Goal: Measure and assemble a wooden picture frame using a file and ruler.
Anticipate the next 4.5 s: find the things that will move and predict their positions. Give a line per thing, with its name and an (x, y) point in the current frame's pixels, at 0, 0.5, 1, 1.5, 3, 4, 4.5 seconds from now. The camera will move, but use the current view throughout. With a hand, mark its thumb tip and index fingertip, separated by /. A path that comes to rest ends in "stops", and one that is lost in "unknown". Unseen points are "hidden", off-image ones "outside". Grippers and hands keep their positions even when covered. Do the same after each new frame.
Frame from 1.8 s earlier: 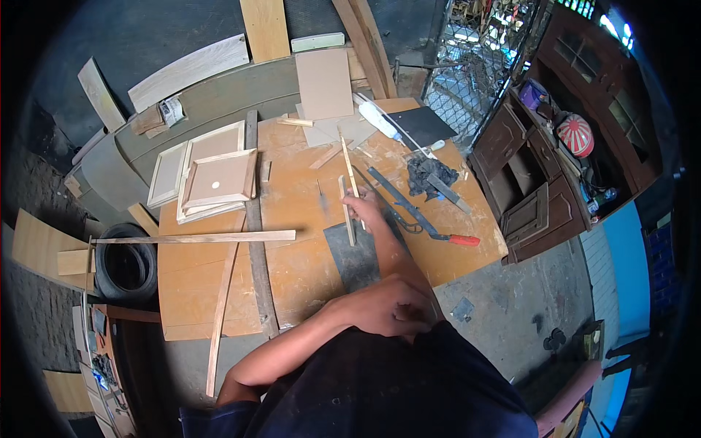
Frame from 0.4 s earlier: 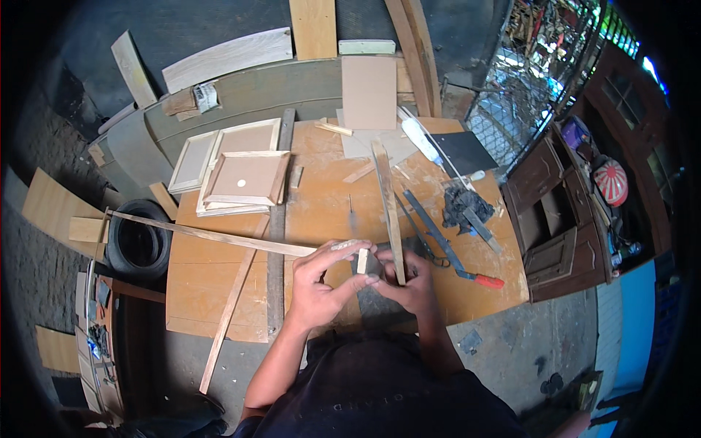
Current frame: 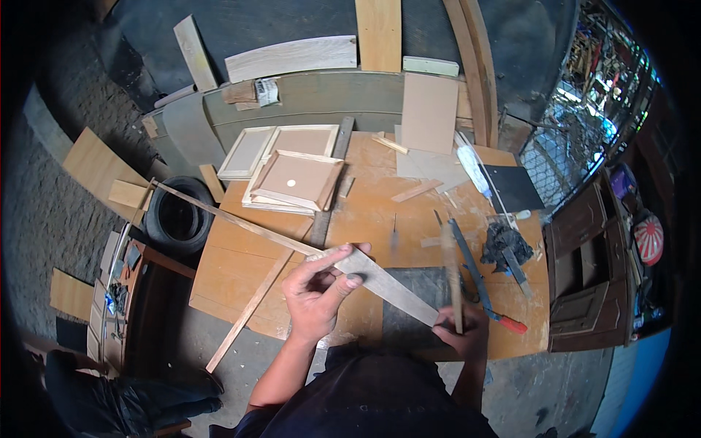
short pale wooden slat: (386, 287) (380, 282) (360, 296) (383, 291) (364, 279) (388, 277) (362, 303)
wooden sanding stick with dark sandpaper: (453, 274) (415, 255) (389, 286) (368, 255) (419, 276) (459, 294) (461, 291)
left hand: (360, 282)/(345, 245) (377, 303)/(384, 274) (377, 303)/(370, 283) (402, 299)/(395, 280) (406, 286)/(412, 259) (380, 289)/(399, 265) (398, 299)/(377, 311)
right hand: (432, 331)/(438, 315) (446, 293)/(436, 284) (420, 305)/(417, 300) (415, 279)/(410, 277) (420, 275)/(399, 269) (464, 304)/(448, 308) (466, 299)/(450, 306)

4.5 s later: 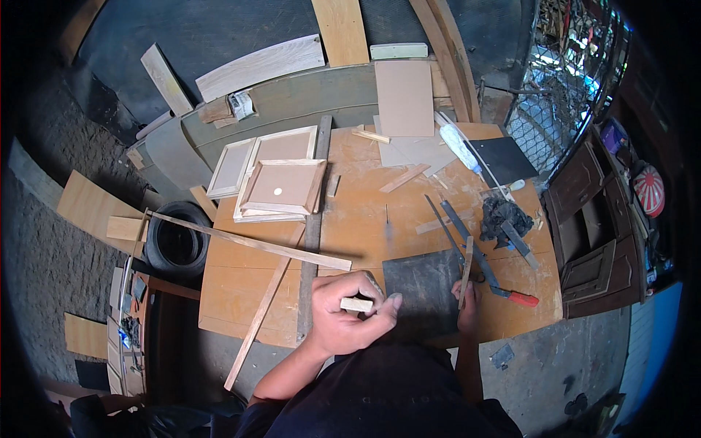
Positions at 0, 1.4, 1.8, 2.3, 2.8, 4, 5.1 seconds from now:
short pale wooden slat: (356, 306) (363, 274) (368, 280) (374, 279) (376, 275) (387, 262) (387, 279)
wooden sanding stick with dark sandpaper: (466, 274) (499, 282) (511, 316) (499, 336) (451, 366) (437, 297) (422, 271)
left hand: (392, 297)/(372, 311) (285, 239)/(312, 227) (329, 263)/(316, 232) (324, 248)/(319, 227) (370, 275)/(373, 260) (388, 276)/(390, 271) (388, 283)/(394, 261)
right hand: (471, 282)/(456, 291) (422, 304)/(418, 295) (424, 314)/(431, 297) (422, 316)/(431, 300) (416, 321)/(424, 308) (428, 307)/(428, 301) (434, 294)/(428, 286)

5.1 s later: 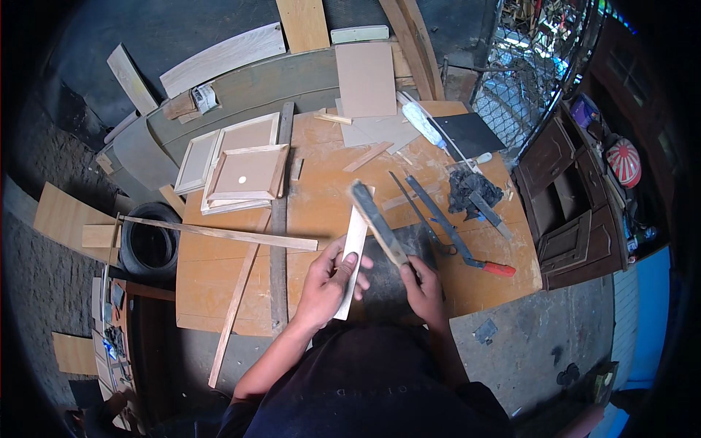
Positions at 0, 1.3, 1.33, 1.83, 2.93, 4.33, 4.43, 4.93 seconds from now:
short pale wooden slat: (353, 252) (300, 292) (293, 296) (228, 303) (327, 298) (322, 305) stops
wooden sanding stick with dark sandpaper: (390, 243) (392, 253) (387, 253) (354, 297) (353, 339) (335, 325) (340, 318) (324, 341)
left hand: (354, 255)/(358, 233) (292, 292)/(312, 278) (284, 295)/(306, 284) (214, 333)/(222, 298) (329, 302)/(333, 287) (314, 293)/(318, 277) stops
right hand: (404, 266)/(398, 259) (365, 274)/(370, 254) (356, 274)/(361, 256) (334, 318)/(339, 301) (344, 358)/(357, 349) (330, 348)/(337, 330) (330, 344)/(339, 326) (319, 358)/(327, 342)

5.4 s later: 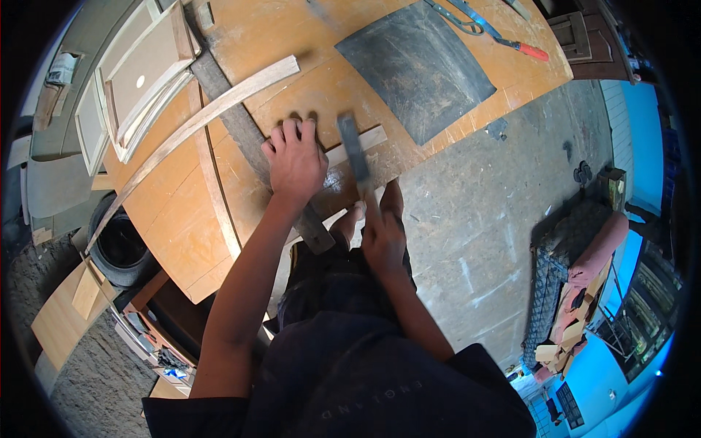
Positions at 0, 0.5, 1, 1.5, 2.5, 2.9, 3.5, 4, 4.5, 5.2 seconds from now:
short pale wooden slat: (336, 154) (339, 154) (338, 154) (335, 150) (329, 152) (346, 140) (341, 158) (342, 158) stops
wooden sanding stick with dark sandpaper: (365, 186) (387, 143) (382, 177) (435, 147) (448, 152) (437, 139) (378, 176) (379, 176) (380, 176) (337, 178)
left hand: (314, 148)/(310, 123) (315, 149)/(311, 122) (314, 148)/(311, 123) (316, 142)/(311, 119) (335, 135)/(340, 151) (344, 164)/(320, 144) (331, 172)/(307, 149) (306, 168)/(275, 144) (295, 160)/(282, 135) (300, 152)/(292, 131)
right hand: (373, 215)/(371, 190) (382, 179)/(388, 153) (379, 206)/(385, 181) (436, 177)/(440, 156) (448, 186)/(455, 163) (441, 174)/(446, 146) (385, 204)/(386, 181) (384, 204)/(386, 181) (385, 207)/(385, 186) (343, 211)/(339, 183)

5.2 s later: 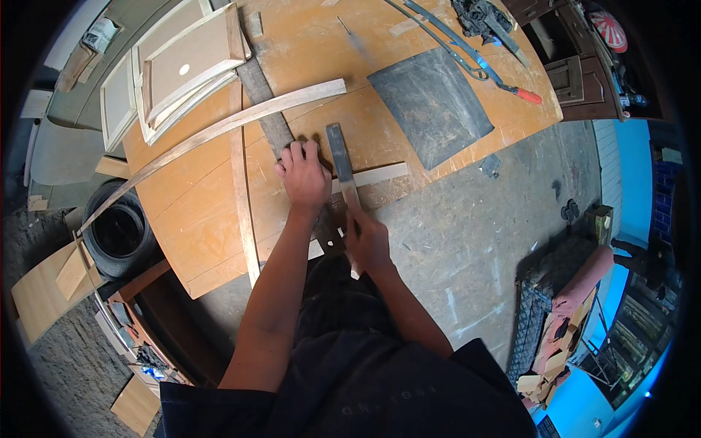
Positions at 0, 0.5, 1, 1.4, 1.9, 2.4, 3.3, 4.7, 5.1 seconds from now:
wooden sanding stick with dark sandpaper: (349, 193) (351, 218) (357, 213) (357, 211) (368, 166) (377, 176) (376, 216) (364, 183) (355, 183)
right hand: (352, 223)/(352, 197) (354, 236)/(352, 214) (358, 233)/(357, 211) (357, 233)/(356, 210) (362, 201)/(364, 176) (372, 209)/(375, 185) (375, 233)/(381, 210) (360, 215)/(362, 188) (356, 221)/(353, 197)

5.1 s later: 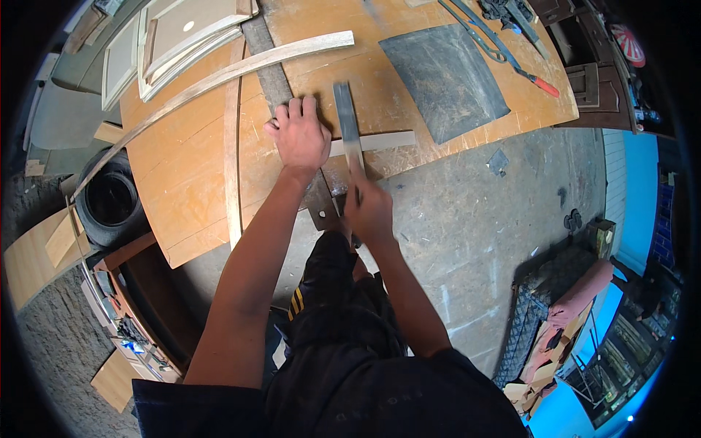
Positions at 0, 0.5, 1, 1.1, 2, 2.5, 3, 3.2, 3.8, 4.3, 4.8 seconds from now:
short pale wooden slat: (360, 143) (360, 144) (358, 145) (358, 144) (358, 144) (354, 144) (353, 141) (347, 140) (338, 125) (339, 134) (351, 152)
wooden sanding stick with dark sandpaper: (354, 153) (348, 150) (356, 185) (357, 201) (378, 156) (413, 137) (427, 137) (444, 202) (492, 221) (468, 202) (396, 183)
left hand: (312, 123)/(310, 102) (310, 126)/(308, 106) (310, 126)/(307, 105) (308, 126)/(306, 104) (311, 125)/(310, 103) (309, 124)/(310, 106) (306, 122)/(306, 105) (304, 123)/(309, 105) (331, 130)/(342, 126) (336, 146)/(357, 143) (329, 171)/(338, 142)
right hand: (352, 196)/(351, 169) (344, 190)/(343, 162) (355, 215)/(357, 186) (358, 224)/(359, 197) (368, 186)/(376, 159) (396, 168)/(404, 148) (419, 167)/(426, 148) (436, 228)/(445, 208) (475, 243)/(488, 227) (456, 228)/(466, 210) (396, 216)/(399, 194)

